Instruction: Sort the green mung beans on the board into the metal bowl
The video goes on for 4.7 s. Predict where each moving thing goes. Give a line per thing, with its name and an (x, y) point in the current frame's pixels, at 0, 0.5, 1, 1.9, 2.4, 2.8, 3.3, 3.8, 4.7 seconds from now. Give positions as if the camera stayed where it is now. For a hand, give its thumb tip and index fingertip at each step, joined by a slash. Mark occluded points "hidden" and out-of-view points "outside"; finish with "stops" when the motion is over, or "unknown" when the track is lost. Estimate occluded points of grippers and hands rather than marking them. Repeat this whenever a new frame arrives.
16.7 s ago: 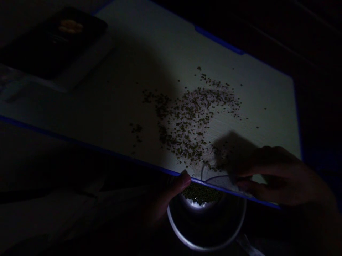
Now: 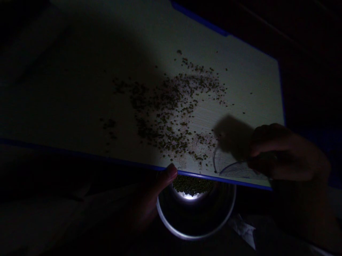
clear plastic scraper: hidden (235, 169) (228, 170) (226, 172) (228, 169) (239, 156) (239, 159) (232, 168) (251, 215)
left hand: (173, 165)/(175, 152) (170, 165)/(178, 154) (172, 164)/(175, 151) (173, 166)/(183, 157) (172, 164)/(178, 151) unknown

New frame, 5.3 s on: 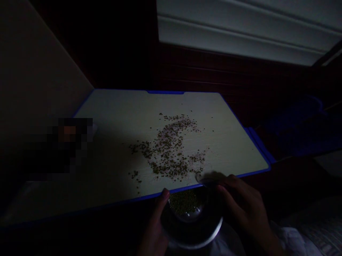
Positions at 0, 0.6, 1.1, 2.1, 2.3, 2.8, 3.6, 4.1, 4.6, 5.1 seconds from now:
clear plastic scraper: (213, 183) (214, 169) (212, 177) (208, 179) (207, 178) (215, 161) (212, 173) (213, 177) (211, 174) (211, 179)
metal bowl: (192, 214) (194, 213) (196, 212) (197, 210) (197, 211) (197, 211) (197, 208) stops
left hand: (169, 188)/(170, 186) (168, 190)/(170, 188) (169, 187)/(176, 184) (171, 191)/(174, 187) (171, 190)/(173, 186) (171, 189)/(174, 186) (173, 187)/(176, 185) stops
right hand: (220, 187)/(217, 184) (222, 172)/(220, 171) (218, 177)/(215, 176) (218, 180)/(215, 179) (215, 179)/(212, 179) (221, 166)/(219, 166) (219, 173)/(218, 174) (220, 176)/(217, 176) (219, 177)/(216, 175) (218, 178)/(216, 178)

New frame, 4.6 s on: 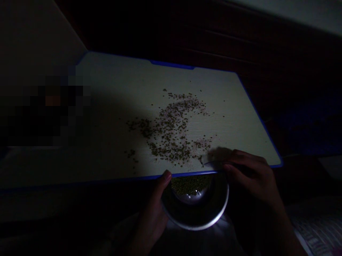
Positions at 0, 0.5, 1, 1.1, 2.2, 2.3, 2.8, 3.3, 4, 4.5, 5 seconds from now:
clear plastic scraper: (215, 164) (215, 169) (216, 167) (217, 162) (213, 172) (216, 169) (216, 152) (215, 163) (212, 165) (214, 157) (213, 169)
right hand: (224, 168)/(220, 166) (223, 169)/(220, 169) (224, 168)/(220, 167) (224, 164)/(221, 163) (222, 172)/(221, 173) (225, 168)/(223, 169) (221, 159)/(219, 156) (221, 167)/(219, 166) (220, 166)/(217, 166) (221, 162)/(219, 161) (221, 168)/(219, 169)

